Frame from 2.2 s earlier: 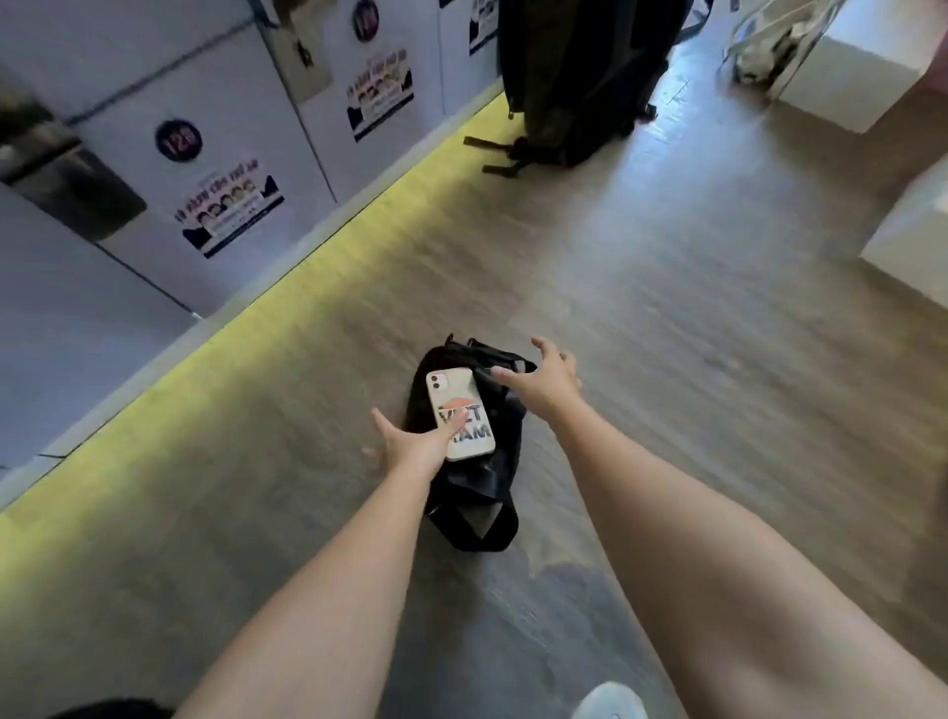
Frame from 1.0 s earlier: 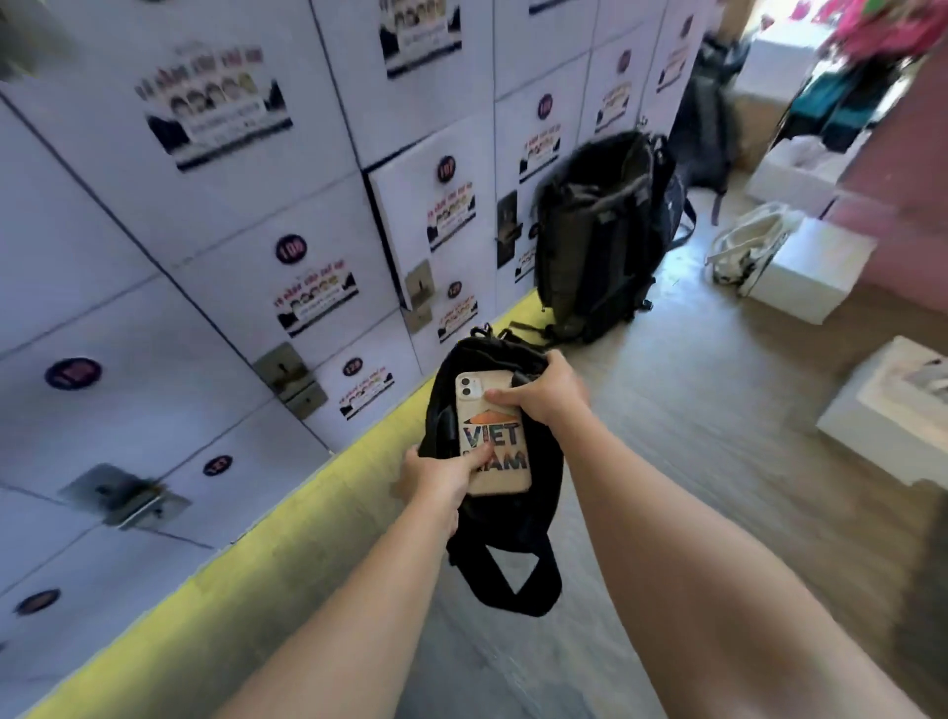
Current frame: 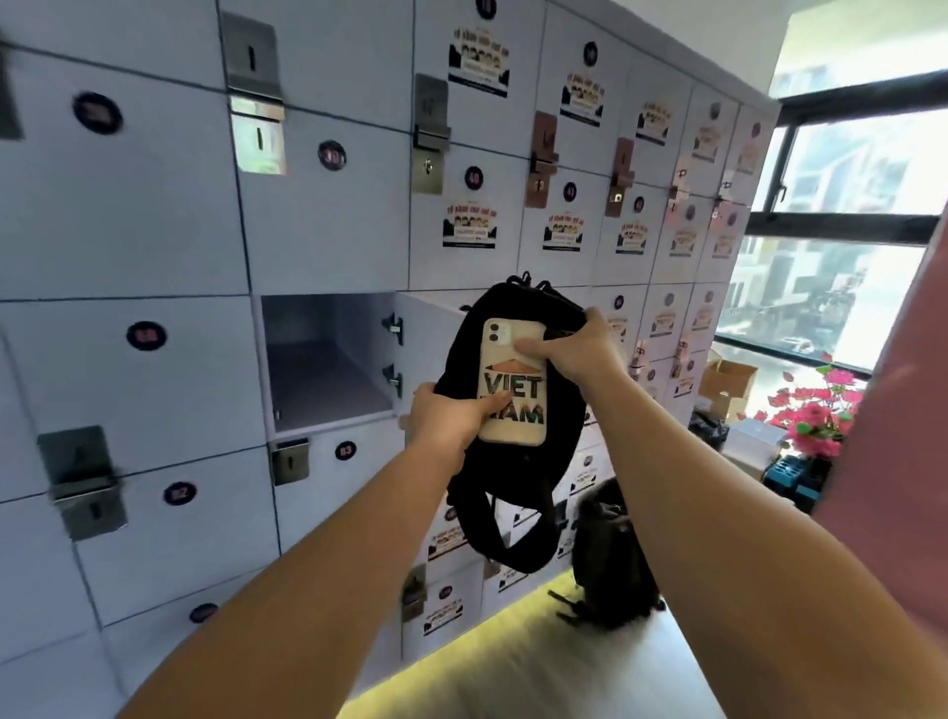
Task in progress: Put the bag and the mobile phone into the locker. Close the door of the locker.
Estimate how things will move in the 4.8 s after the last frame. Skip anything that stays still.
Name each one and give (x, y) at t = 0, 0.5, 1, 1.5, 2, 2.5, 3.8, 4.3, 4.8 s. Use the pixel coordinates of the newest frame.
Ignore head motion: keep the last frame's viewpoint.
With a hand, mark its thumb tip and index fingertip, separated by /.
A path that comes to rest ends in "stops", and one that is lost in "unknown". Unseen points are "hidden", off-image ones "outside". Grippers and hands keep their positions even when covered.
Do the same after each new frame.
small black bag: (511, 408) (335, 397) (339, 370) (332, 362) (330, 380) (332, 368) (307, 372) (307, 372) hidden
phone in Vietnam case: (512, 381) (338, 374) (340, 363) (330, 354) (322, 365) (327, 352) (313, 352) (313, 352) hidden
white locker door: (427, 348) (427, 348) (427, 348) (427, 348) (427, 348) (427, 348) (427, 348) (428, 375) (325, 360)
left hand: (511, 392)/(466, 391) (334, 375)/(291, 388) (338, 365)/(309, 376) (332, 353)/(297, 369) (317, 360)/(289, 380) (318, 346)/(293, 334) (216, 375)/(205, 304) (218, 374)/(209, 304) (224, 375)/(209, 302)
right hand: (509, 337)/(562, 321) (335, 332)/(391, 316) (334, 336)/(367, 322) (325, 330)/(344, 317) (335, 352)/(338, 342) (338, 335)/(344, 326) (397, 323)/(416, 286) (425, 335)/(437, 304) (288, 309)/(336, 293)

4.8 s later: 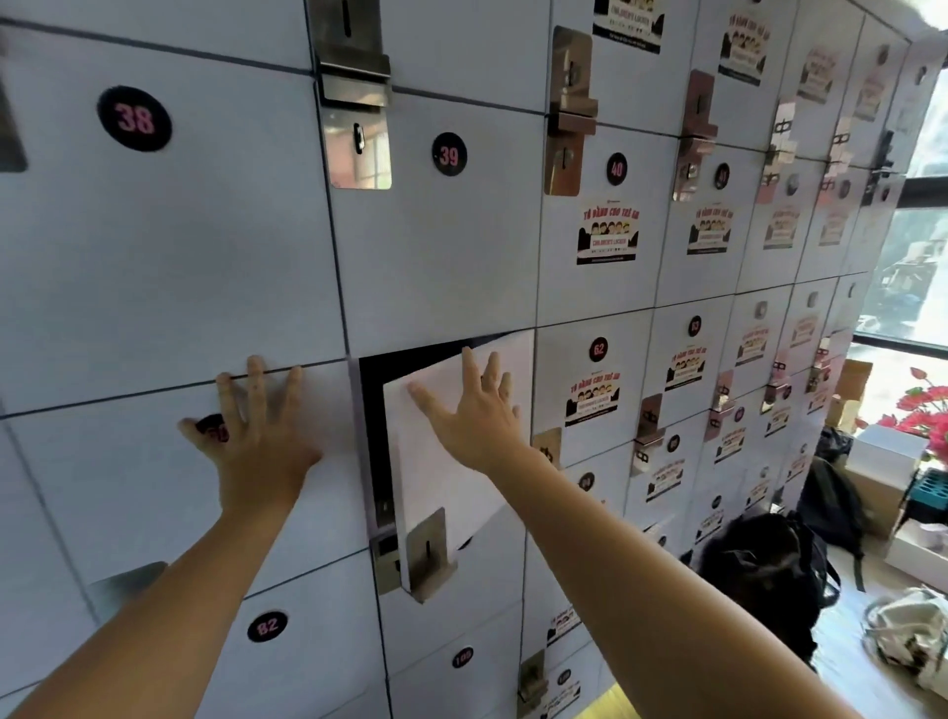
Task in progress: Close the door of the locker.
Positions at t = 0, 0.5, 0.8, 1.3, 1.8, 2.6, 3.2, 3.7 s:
white locker door: (459, 452) (447, 432) (446, 425) (448, 426) (444, 431) (444, 431) (444, 431) hidden
left hand: (314, 472)/(291, 377) (309, 466)/(279, 376) (307, 464)/(279, 375) (306, 468)/(276, 378) (316, 443)/(278, 380) (268, 362)/(207, 303) outside unknown
right hand: (411, 389)/(462, 351) (370, 427)/(407, 360) (368, 436)/(394, 363) (369, 432)/(393, 360) (396, 390)/(403, 373) (321, 303)/(337, 261) outside unknown

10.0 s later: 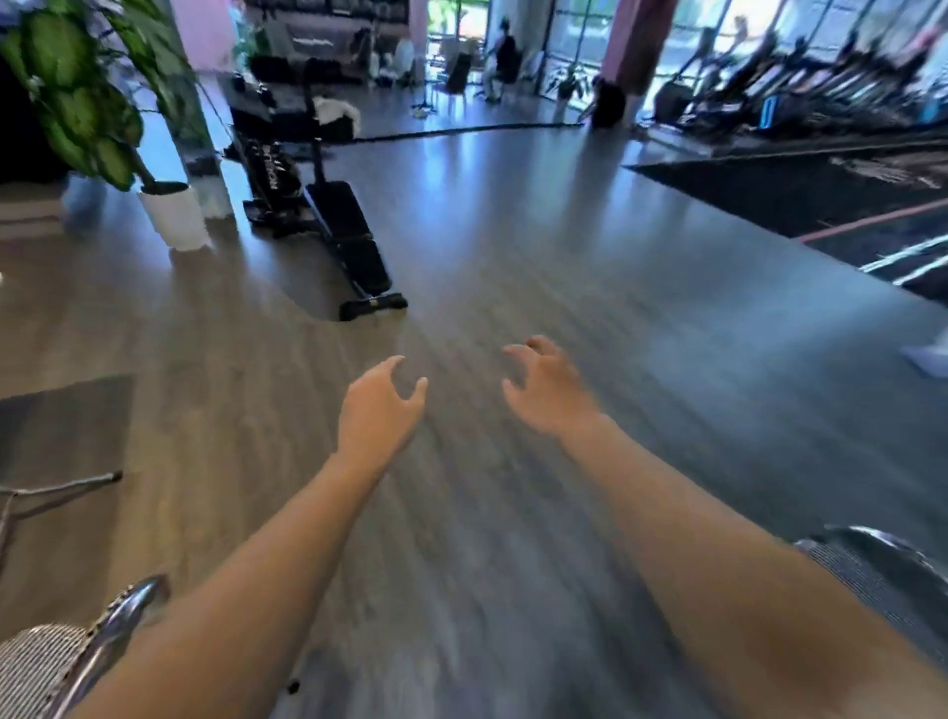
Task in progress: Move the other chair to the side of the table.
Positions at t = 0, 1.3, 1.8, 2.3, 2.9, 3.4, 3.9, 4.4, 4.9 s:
houndstooth folding chair: (881, 581) outside outside outside (933, 463) (671, 374) (397, 364) (218, 375) (143, 403)
left hand: (422, 373)/(395, 353) (944, 538)/(941, 559) (942, 567)/(944, 572) outside (812, 433)/(832, 430) (568, 366)/(581, 366) (319, 372)/(329, 365) (160, 391)/(147, 379) (107, 442)/(105, 448)
right hand: (504, 384)/(507, 352) outside unknown

